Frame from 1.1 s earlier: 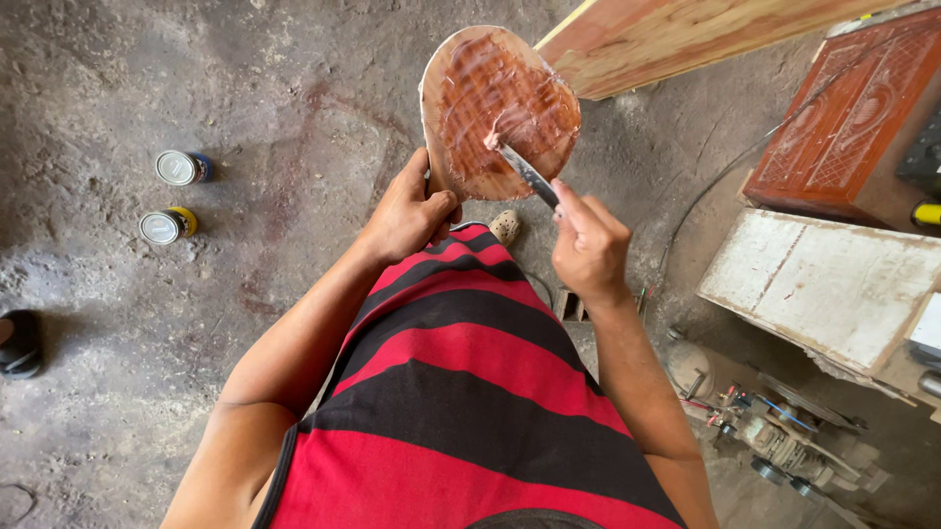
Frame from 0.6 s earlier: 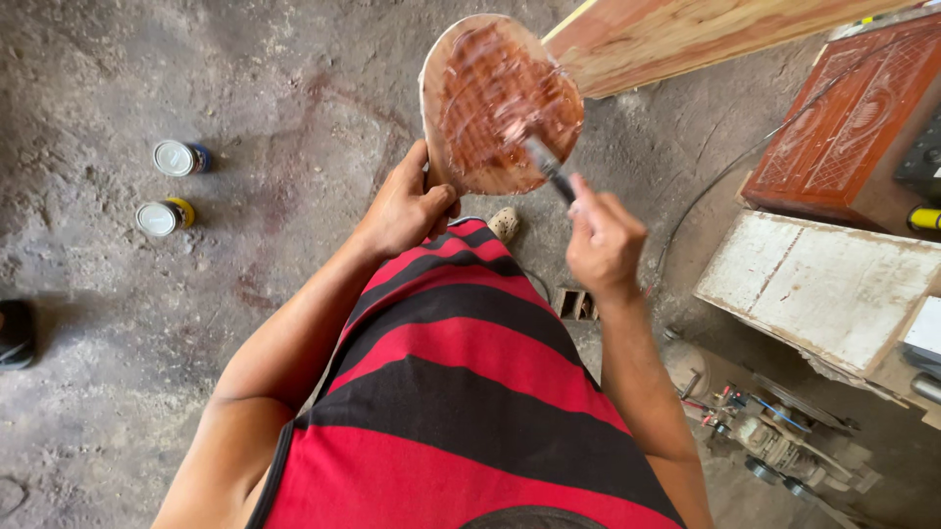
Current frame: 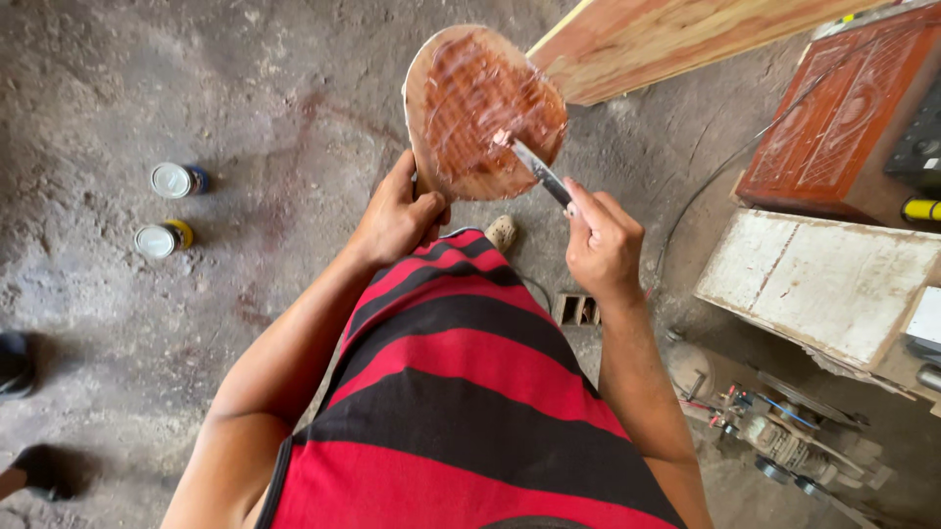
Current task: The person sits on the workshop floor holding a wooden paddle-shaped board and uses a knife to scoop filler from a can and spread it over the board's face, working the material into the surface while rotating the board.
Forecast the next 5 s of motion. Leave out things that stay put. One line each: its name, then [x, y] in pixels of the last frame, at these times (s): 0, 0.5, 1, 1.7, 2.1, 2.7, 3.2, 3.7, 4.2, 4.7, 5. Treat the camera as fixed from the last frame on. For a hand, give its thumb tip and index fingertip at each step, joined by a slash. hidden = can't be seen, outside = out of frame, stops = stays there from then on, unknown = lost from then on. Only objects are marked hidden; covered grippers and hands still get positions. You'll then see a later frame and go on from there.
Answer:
wooden paddle-shaped board with filler: [484, 113] [473, 115] [437, 101] [453, 101] [458, 123] [433, 107] [465, 127] [463, 149] [439, 141] [447, 148] [436, 124]
black-handled knife: [544, 173] [546, 165] [580, 174] [556, 167] [545, 180] [554, 217] [556, 183] [549, 203] [577, 203] [549, 188] [570, 206]
left hand: [439, 198]/[442, 174] [428, 203]/[431, 175] [410, 188]/[410, 160] [416, 188]/[428, 157] [421, 204]/[432, 176] [399, 189]/[410, 163] [422, 204]/[436, 176] [422, 218]/[435, 193] [396, 209]/[410, 187] [402, 218]/[416, 209] [391, 202]/[404, 186]
right hand: [580, 207]/[571, 177] [564, 203]/[557, 177] [613, 208]/[599, 179] [574, 196]/[577, 171] [562, 210]/[564, 187] [567, 240]/[565, 223] [571, 209]/[571, 188] [565, 227]/[564, 209] [588, 233]/[587, 213] [568, 222]/[557, 202] [593, 236]/[587, 212]

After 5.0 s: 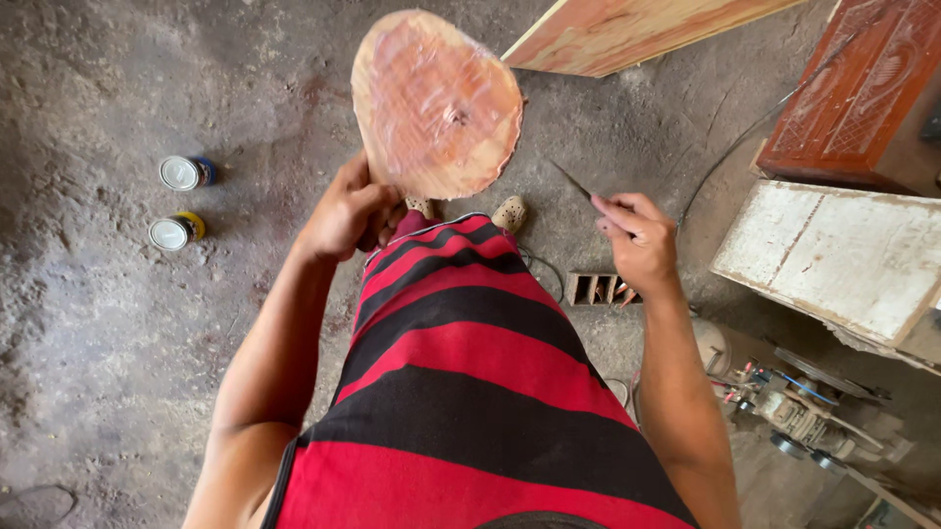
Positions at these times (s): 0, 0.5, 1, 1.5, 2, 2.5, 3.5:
wooden paddle-shaped board with filler: [435, 107] [474, 127] [463, 111] [477, 134] [469, 126] [463, 118] [429, 82]
black-handled knife: [578, 188] [580, 174] [600, 204] [590, 175] [598, 178] [570, 206] [516, 126]
left hand: [392, 192]/[405, 174] [416, 201]/[428, 182] [412, 189]/[424, 164] [420, 200]/[431, 181] [405, 195]/[425, 163] [410, 195]/[424, 165] [413, 165]/[407, 145]
right hand: [602, 218]/[596, 194] [607, 203]/[601, 180] [617, 225]/[617, 203] [619, 210]/[609, 191] [642, 211]/[628, 183] [604, 228]/[594, 200] [551, 178]/[535, 145]

